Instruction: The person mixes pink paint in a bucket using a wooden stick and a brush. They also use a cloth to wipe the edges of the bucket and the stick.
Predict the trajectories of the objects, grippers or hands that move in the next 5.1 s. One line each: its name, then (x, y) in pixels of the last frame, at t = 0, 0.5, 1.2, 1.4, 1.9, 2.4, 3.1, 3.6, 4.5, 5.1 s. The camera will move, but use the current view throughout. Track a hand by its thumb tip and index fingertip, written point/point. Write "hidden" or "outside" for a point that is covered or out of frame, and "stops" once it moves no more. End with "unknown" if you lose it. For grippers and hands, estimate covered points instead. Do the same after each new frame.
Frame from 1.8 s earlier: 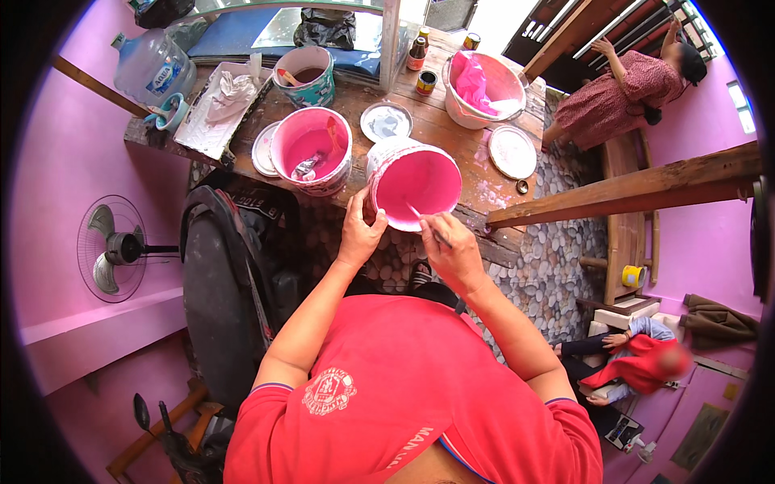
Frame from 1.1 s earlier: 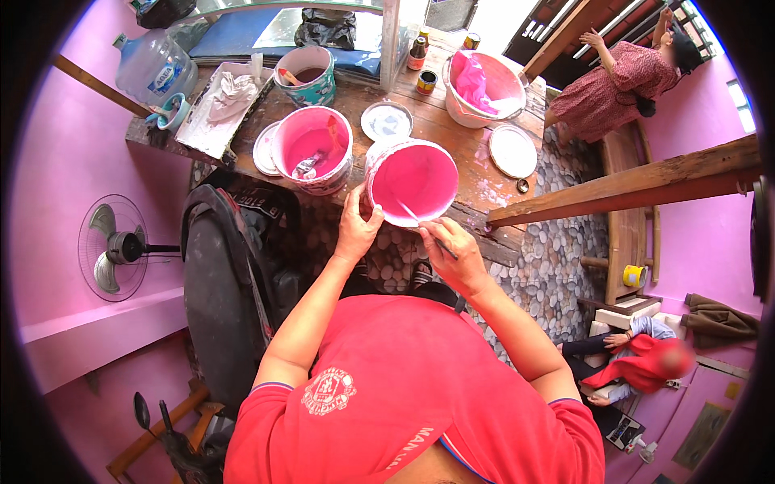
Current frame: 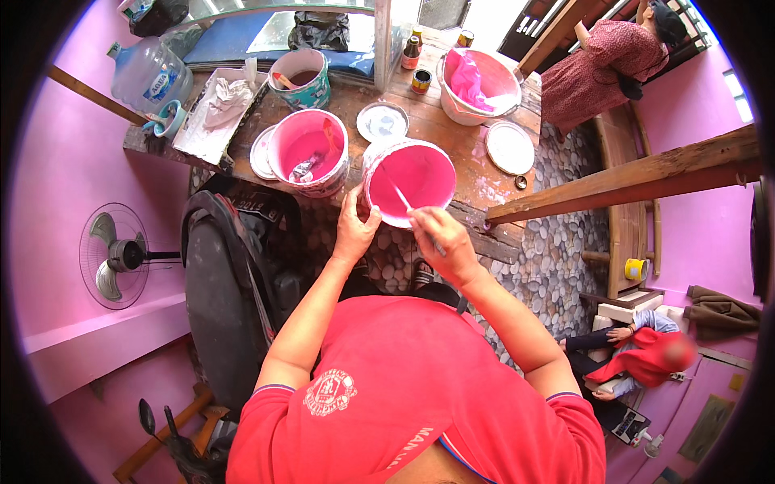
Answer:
thin black-handled paintbrush: (414, 215) (432, 222) (443, 223) (434, 226) (436, 228) (438, 225) (436, 215) (430, 220) (434, 222) (443, 224)
left hand: (378, 208)/(364, 184) (379, 207)/(365, 181) (384, 215)/(369, 189) (384, 215)/(369, 191) (384, 217)/(370, 192) (386, 218)/(372, 192) (384, 212)/(370, 188) (378, 206)/(365, 189) (391, 227)/(374, 217) (395, 231)/(378, 217)
right hand: (417, 226)/(414, 215) (430, 232)/(428, 219) (440, 228)/(440, 221) (432, 229)/(433, 222) (435, 230)/(434, 224) (432, 226)/(432, 220) (435, 222)/(434, 211) (428, 227)/(427, 220) (431, 222)/(432, 217) (440, 229)/(439, 224)

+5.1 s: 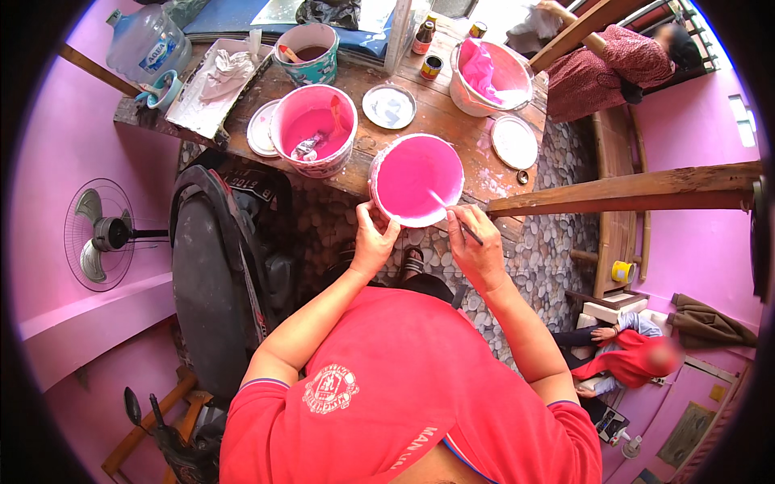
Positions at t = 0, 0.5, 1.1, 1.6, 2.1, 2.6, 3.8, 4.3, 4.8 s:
left hand: (398, 217)/(381, 202) (400, 199)/(378, 186) (399, 208)/(378, 194) stops

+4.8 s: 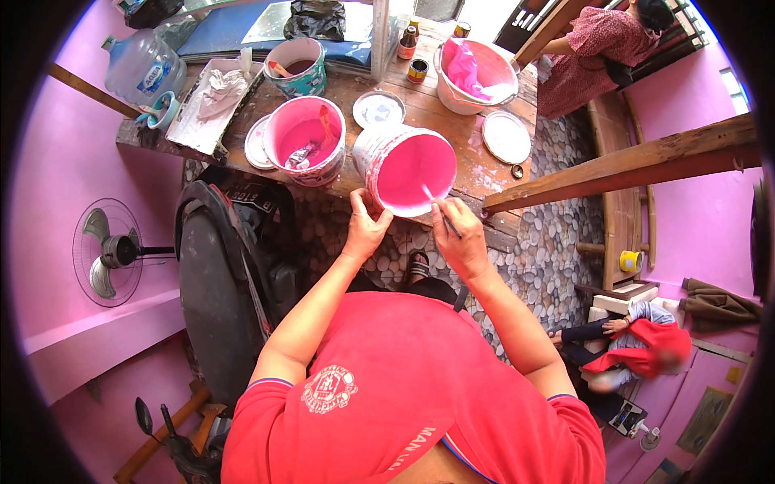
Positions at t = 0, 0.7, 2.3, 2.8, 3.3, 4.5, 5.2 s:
white bucket of pink paint: (406, 169) (409, 170) (415, 197) (411, 202) (406, 189) (396, 171) (394, 174)
thin black-handled paintbrush: (440, 209) (431, 211) (472, 191) (461, 193) (447, 211) (435, 202) (426, 207)
left hand: (392, 208)/(372, 192) (393, 208)/(375, 192) (382, 219)/(377, 215) (379, 222)/(373, 221) (379, 221)/(366, 211) (378, 206)/(358, 195) (376, 211)/(357, 197)
right hand: (438, 208)/(438, 203) (431, 211)/(432, 207) (477, 186)/(477, 186) (464, 190)/(465, 190) (442, 212)/(440, 207) (431, 207)/(431, 198) (422, 208)/(423, 203)

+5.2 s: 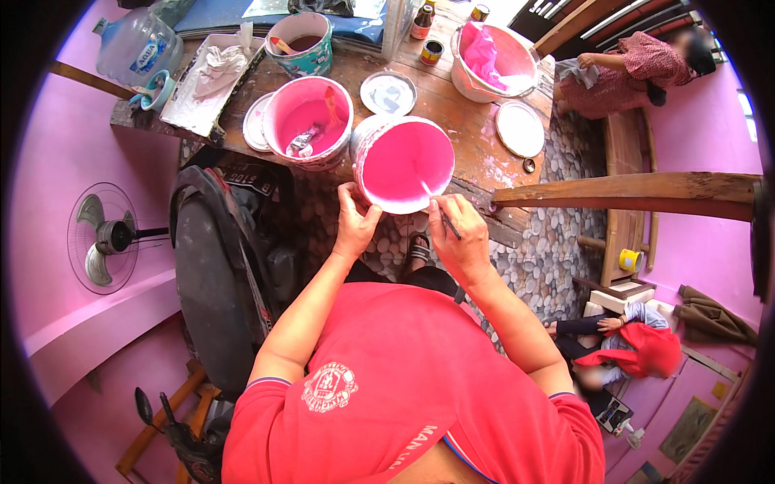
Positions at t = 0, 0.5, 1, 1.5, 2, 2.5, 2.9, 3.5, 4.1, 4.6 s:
thin black-handled paintbrush: (438, 206) (441, 198) (431, 198) (438, 196) (442, 194) (445, 199) (433, 213) (439, 210) (438, 210) (423, 210)
right hand: (434, 206)/(436, 201) (438, 200)/(439, 191) (429, 199)/(427, 194) (435, 194)/(438, 193) (441, 191)/(443, 190) (440, 193)/(443, 190) (429, 212)/(431, 208) (435, 208)/(438, 204) (433, 210)/(434, 208) (423, 211)/(423, 207)

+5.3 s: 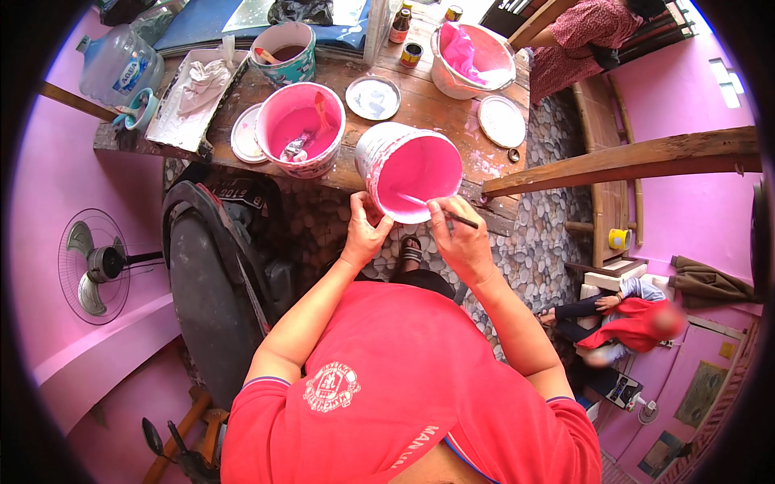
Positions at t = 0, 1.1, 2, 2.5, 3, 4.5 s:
thin black-handled paintbrush: (437, 209) (440, 210) (440, 208) (438, 195) (415, 205) (426, 203)
left hand: (393, 214)/(375, 197) (395, 214)/(377, 197) (393, 213)/(375, 196) (382, 199)/(365, 185) stops
right hand: (439, 205)/(438, 202) (438, 207)/(439, 204) (436, 206)/(437, 203) (436, 199)/(435, 188) (415, 206)/(412, 198) (422, 203)/(422, 199)

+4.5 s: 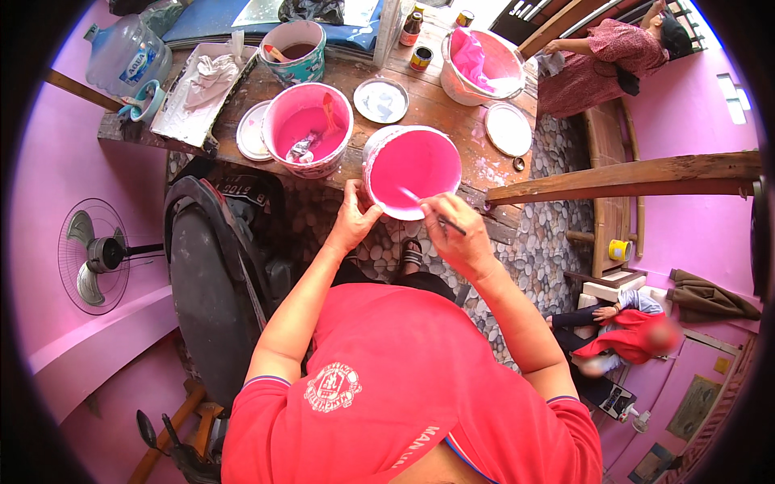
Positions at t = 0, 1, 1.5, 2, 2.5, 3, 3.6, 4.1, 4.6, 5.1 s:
thin black-handled paintbrush: (431, 211) (438, 213) (453, 208) (441, 221) (446, 206) (456, 199) (429, 215) (450, 217) (453, 219) (476, 206)
right hand: (427, 210)/(427, 206) (435, 213)/(436, 209) (448, 206)/(449, 202) (436, 219)/(438, 215) (446, 205)/(450, 206) (453, 200)/(455, 199) (423, 213)/(426, 211) (443, 213)/(448, 214) (454, 215)/(457, 212) (468, 205)/(467, 198)

